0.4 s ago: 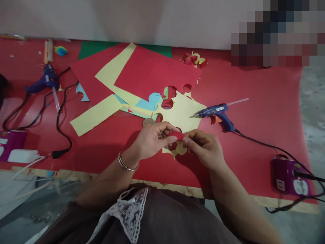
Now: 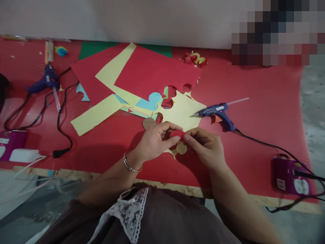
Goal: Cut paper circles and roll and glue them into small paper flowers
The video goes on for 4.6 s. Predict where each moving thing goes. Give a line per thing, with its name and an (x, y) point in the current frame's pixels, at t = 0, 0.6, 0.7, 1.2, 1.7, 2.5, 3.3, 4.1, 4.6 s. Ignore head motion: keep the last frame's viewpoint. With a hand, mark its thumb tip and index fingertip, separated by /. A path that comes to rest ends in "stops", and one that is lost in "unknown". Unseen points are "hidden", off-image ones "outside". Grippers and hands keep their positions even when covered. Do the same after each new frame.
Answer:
left hand: (181, 139)/(182, 132) (173, 143)/(172, 133) (169, 141)/(168, 131) (178, 144)/(178, 138) (181, 132)/(173, 130) (184, 137)/(181, 135) (179, 131)/(184, 131) (183, 134)/(183, 136) (184, 135)/(185, 130)
right hand: (183, 136)/(184, 140) (181, 138)/(183, 144) (183, 137)/(185, 143) (180, 140)/(182, 143) (182, 143)/(175, 139) (184, 137)/(185, 140) stops

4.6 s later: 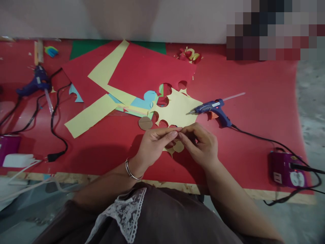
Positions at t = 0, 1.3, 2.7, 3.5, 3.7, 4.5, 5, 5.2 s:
yellow paper circle: (179, 146) (179, 146) (171, 132) (176, 136) (176, 135) stops
left hand: (180, 133)/(181, 128) (170, 125)/(170, 127) (173, 130)/(169, 124) (180, 141)/(177, 127) (178, 139)/(175, 126) (178, 139)/(172, 124) (179, 137)/(170, 128) (178, 135)/(171, 130)

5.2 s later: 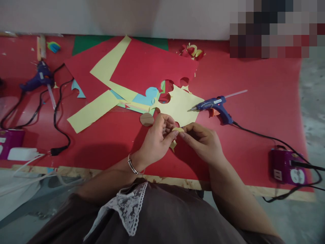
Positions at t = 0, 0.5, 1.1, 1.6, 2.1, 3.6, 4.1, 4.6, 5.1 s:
yellow paper circle: (178, 129) (177, 133) (176, 132) (181, 136) (176, 131) (182, 134) (182, 137) (181, 133) (181, 134)
left hand: (179, 130)/(172, 126) (177, 136)/(176, 125) (177, 136)/(176, 123) (178, 135)/(178, 127) (180, 132)/(175, 130) (183, 139)/(181, 137) (178, 141)/(180, 140) (182, 135)/(179, 135) (183, 135)/(180, 134)
right hand: (178, 132)/(182, 137) (179, 135)/(181, 138) (181, 134)/(184, 139) (183, 138)/(186, 143) (185, 136)/(184, 138) (182, 135)/(185, 136) (181, 137)/(184, 139) stops

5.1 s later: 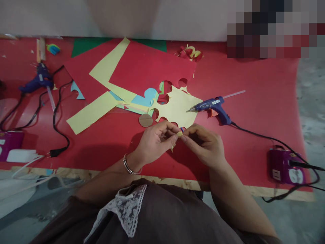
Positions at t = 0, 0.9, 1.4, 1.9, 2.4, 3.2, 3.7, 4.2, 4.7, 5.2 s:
right hand: (180, 136)/(183, 141) (181, 136)/(183, 139) (181, 137)/(182, 140) (180, 137)/(182, 142) (181, 134)/(181, 137) (181, 135)/(178, 135) (181, 135)/(178, 138) (182, 135)/(183, 140) (184, 134)/(182, 135) (184, 134)/(183, 139)

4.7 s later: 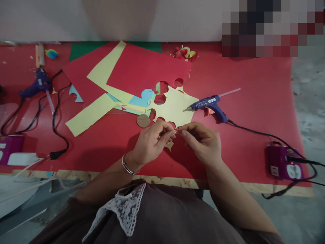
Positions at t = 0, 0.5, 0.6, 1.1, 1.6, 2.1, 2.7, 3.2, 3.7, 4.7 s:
red paper circle: hidden hidden hidden (161, 122) (161, 122) (160, 122) (156, 124) (171, 127) (169, 129) (170, 126)
left hand: (175, 132)/(171, 134) (177, 135)/(174, 138) (174, 135)/(172, 138) (151, 122)/(153, 120) (158, 126)/(161, 126) (157, 122)/(161, 118) (162, 125)/(163, 126) (172, 131)/(170, 128) (174, 129)/(168, 127) (173, 128)/(167, 125)

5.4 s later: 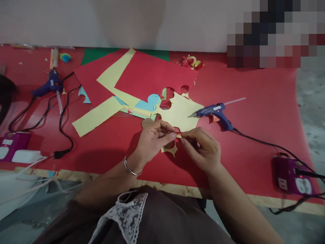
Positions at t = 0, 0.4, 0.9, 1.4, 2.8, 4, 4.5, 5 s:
yellow paper circle: (179, 136) (179, 136) (178, 137) (179, 136) (180, 135) (181, 143) (174, 134) (172, 132)
left hand: (180, 135)/(174, 132) (180, 134)/(173, 132) (180, 133)/(171, 132) (181, 134)/(173, 132) (180, 137)/(176, 134) (179, 144)/(183, 142) (172, 135)/(175, 129) (169, 132)/(173, 127)
right hand: (182, 139)/(181, 138) (182, 140)/(182, 139) (181, 140)/(181, 139) (182, 140)/(182, 139) (180, 138)/(181, 139) (186, 135)/(186, 140) (210, 121)/(220, 115) (210, 124)/(223, 115)

